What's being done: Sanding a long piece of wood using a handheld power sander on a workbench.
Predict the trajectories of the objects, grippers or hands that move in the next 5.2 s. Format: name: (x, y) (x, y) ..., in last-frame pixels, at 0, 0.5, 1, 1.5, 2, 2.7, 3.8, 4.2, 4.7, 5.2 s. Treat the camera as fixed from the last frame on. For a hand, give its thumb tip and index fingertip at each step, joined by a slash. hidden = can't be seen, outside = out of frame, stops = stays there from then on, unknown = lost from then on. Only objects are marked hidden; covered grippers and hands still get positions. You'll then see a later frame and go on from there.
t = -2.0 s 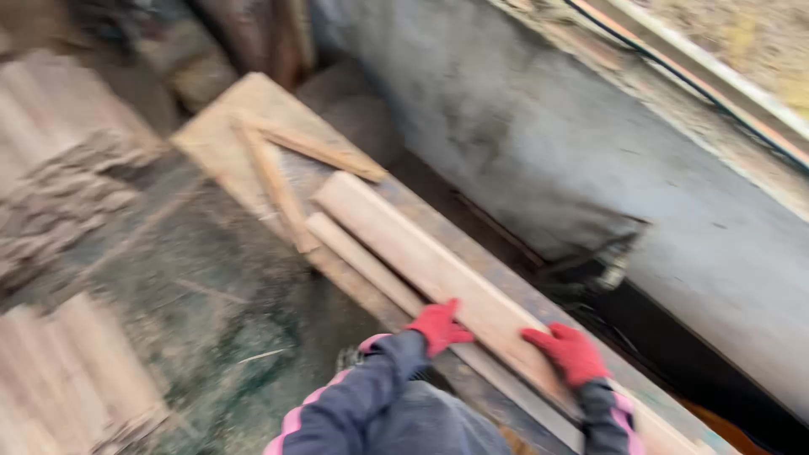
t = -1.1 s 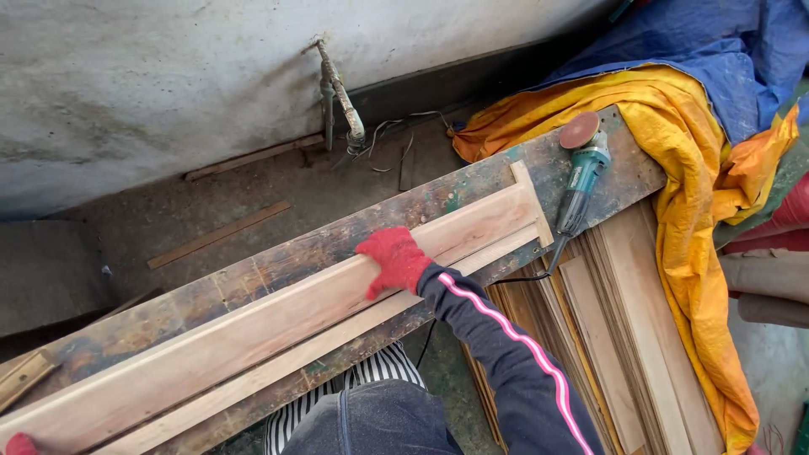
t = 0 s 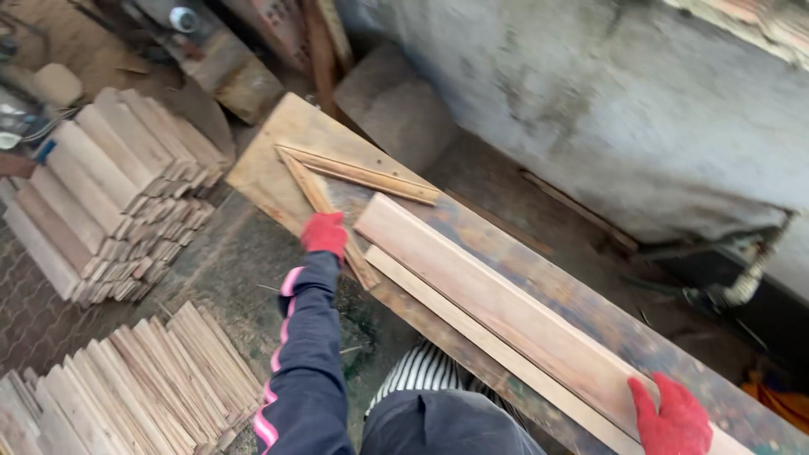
long wide wooden plank: (575, 360) (580, 362) (527, 351) stops
teal handheld power sander: outside outside outside outside outside outside outside outside outside (414, 354)
left hand: (337, 226)/(339, 216) (351, 229)/(356, 220) (391, 284)/(385, 268) outside outside outside outside outside outside (458, 398)/(453, 355)
right hand: (644, 381)/(663, 376) (627, 401)/(662, 388) outside outside outside outside outside outside outside (407, 394)/(447, 389)

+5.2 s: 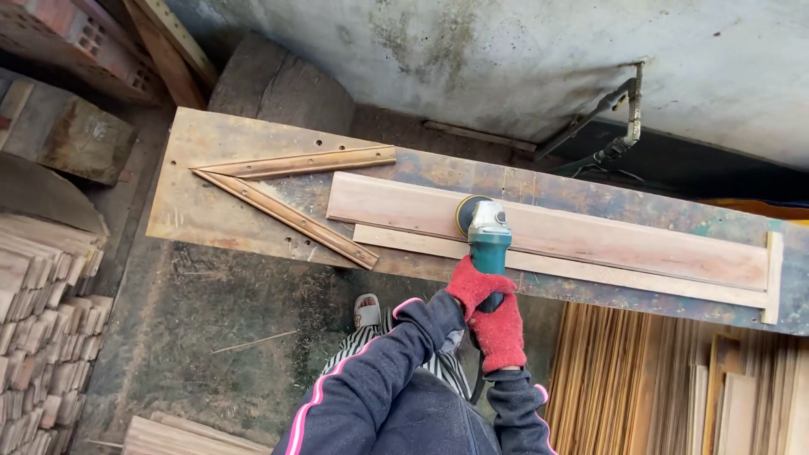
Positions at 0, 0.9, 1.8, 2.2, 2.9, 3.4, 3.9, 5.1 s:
teal handheld power sander: (489, 252) (440, 234) (410, 217) (410, 208) (393, 210) (397, 199) (386, 201) (599, 268)
left hand: (519, 288)/(489, 264) (473, 264)/(447, 247) (443, 236)/(419, 229) (440, 230)/(418, 222) (426, 227)/(407, 220) (427, 219)/(409, 213) (425, 222)/(402, 215) (624, 302)/(591, 278)
right hand: (467, 314)/(494, 297) (418, 298)/(454, 273) (402, 278)/(432, 253) (402, 271)/(429, 247) (394, 268)/(419, 239) (401, 268)/(422, 235) (396, 265)/(416, 234) (575, 318)/(593, 313)

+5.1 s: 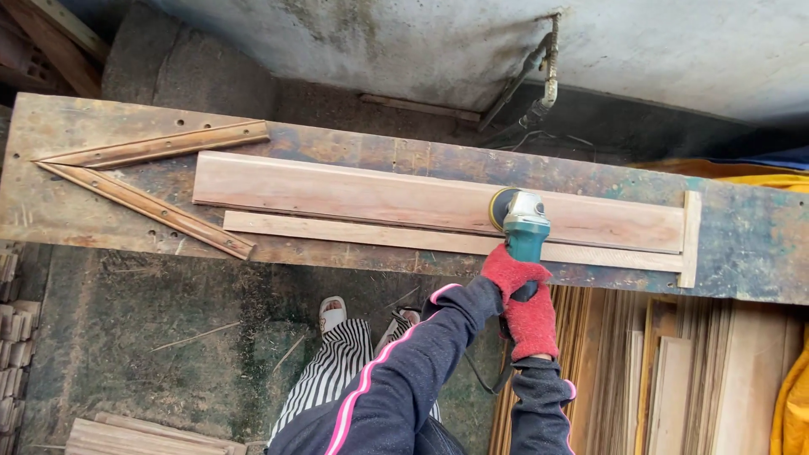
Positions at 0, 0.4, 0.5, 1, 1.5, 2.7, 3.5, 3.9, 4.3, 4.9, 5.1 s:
teal handheld power sander: (526, 241) (436, 221) (418, 219) (337, 215) (456, 228) (576, 231) (629, 247) (623, 248) (642, 252) (658, 246) (663, 243)
left hand: (549, 276)/(522, 252) (466, 254)/(443, 236) (448, 250)/(426, 231) (375, 240)/(354, 227) (492, 258)/(462, 240) (618, 261)/(578, 242) (667, 278)/(627, 258) (669, 281)/(629, 262) (690, 288)/(648, 266) (703, 282)/(657, 260) (710, 278)/(660, 256)
right hand: (500, 297)/(523, 289) (425, 283)/(450, 267) (407, 281)/(433, 263) (332, 276)/(363, 255) (442, 286)/(467, 270) (569, 291)/(582, 271) (614, 302)/(623, 288) (617, 303)/(625, 290) (632, 305)/(640, 295) (657, 302)/(661, 289) (659, 299)/(664, 287)

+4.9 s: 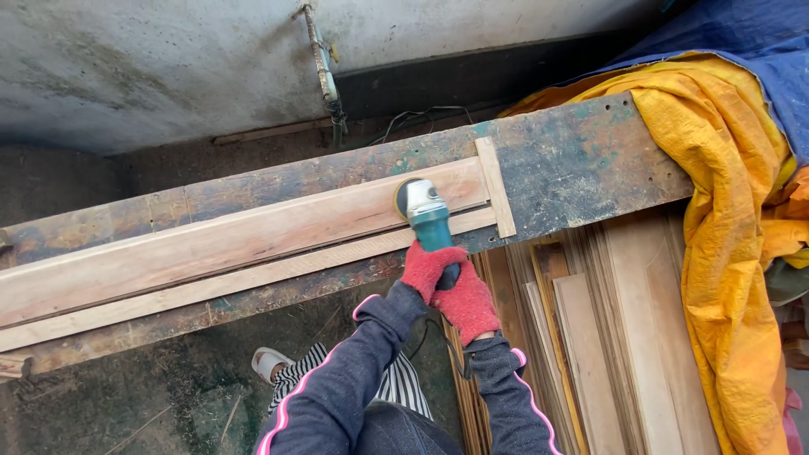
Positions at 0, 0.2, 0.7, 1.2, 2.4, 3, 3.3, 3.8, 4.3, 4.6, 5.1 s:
teal handheld power sander: (431, 230) (441, 223) (495, 210) (418, 227) (469, 225) (470, 215) (412, 227) (321, 253) (302, 255) (346, 245) (397, 233)
left hand: (477, 254)/(448, 240) (487, 246)/(454, 233) (526, 243)/(496, 223) (463, 251)/(432, 237) (510, 252)/(480, 234) (504, 243)/(474, 224) (453, 249)/(421, 232) (361, 271)/(342, 256) (335, 272)/(320, 259) (378, 268)/(359, 251) (427, 258)/(403, 242)
right hand: (437, 292)/(456, 271) (446, 286)/(464, 266) (484, 273)/(503, 256) (422, 290)/(442, 267) (468, 286)/(487, 265) (466, 278)/(484, 258) (419, 292)/(439, 265) (328, 319)/(353, 287) (307, 323)/(333, 290) (351, 312)/(376, 281) (393, 300)/(416, 272)

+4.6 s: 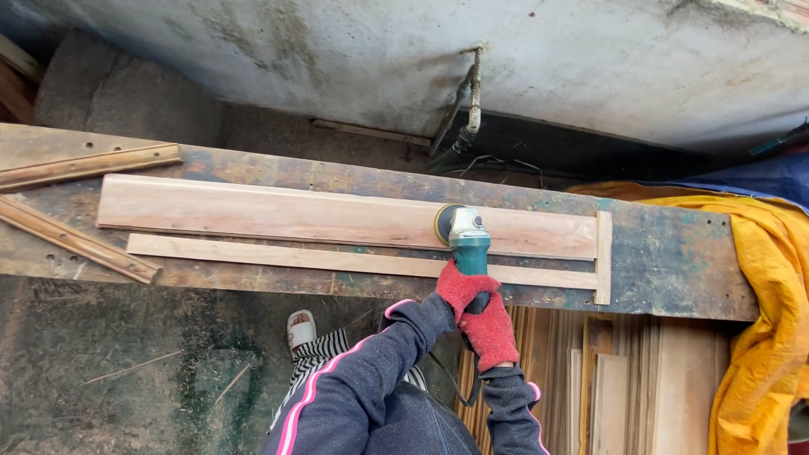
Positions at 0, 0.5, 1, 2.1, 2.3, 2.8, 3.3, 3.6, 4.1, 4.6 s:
teal handheld power sander: (470, 255) (516, 262) (451, 244) (552, 254) (579, 255) (629, 269) (585, 261) (544, 261) (603, 280) (594, 273)
left hand: (504, 287)/(473, 264) (545, 294)/(511, 271) (493, 271)/(459, 253) (590, 280)/(550, 263) (615, 285)/(573, 264) (658, 304)/(621, 280) (618, 292)/(577, 271) (581, 290)/(543, 271) (636, 313)/(600, 288) (631, 306)/(592, 283)
right hand: (459, 318)/(481, 298) (499, 321)/(519, 303) (448, 304)/(468, 283) (561, 316)/(570, 291) (583, 314)/(592, 294) (614, 324)/(627, 311) (577, 321)/(590, 304) (544, 320)/(557, 301) (590, 337)/(605, 318) (581, 332)/(596, 315)

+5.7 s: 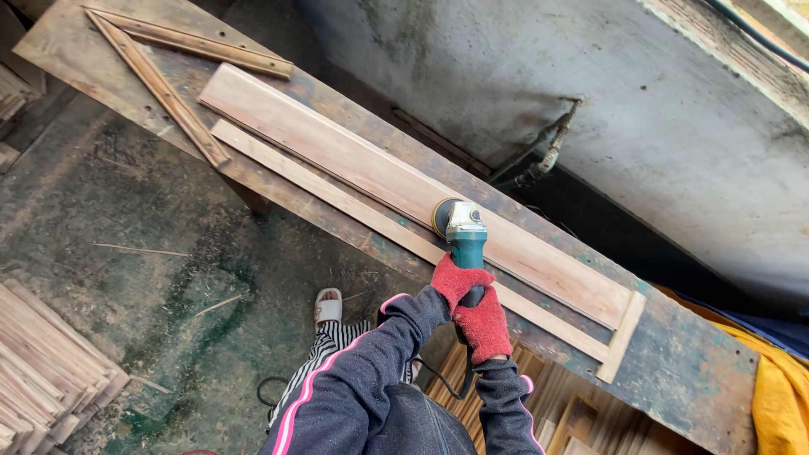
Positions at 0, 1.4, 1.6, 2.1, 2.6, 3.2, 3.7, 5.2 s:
teal handheld power sander: (466, 248) (322, 181) (304, 164) (267, 131) (287, 151) (265, 143) (266, 143) (273, 153)
left hand: (498, 281)/(469, 260) (350, 202)/(337, 196) (332, 185)/(322, 180) (296, 150)/(289, 150) (313, 160)/(307, 164) (291, 151)/(286, 153) (290, 154)/(288, 155) (301, 177)/(294, 177)
right hand: (446, 314)/(473, 292) (305, 247)/(340, 216) (286, 228)/(323, 199) (258, 188)/(296, 168) (268, 209)/(312, 185) (253, 201)/(295, 171) (253, 199)/(294, 173) (251, 208)/(296, 193)

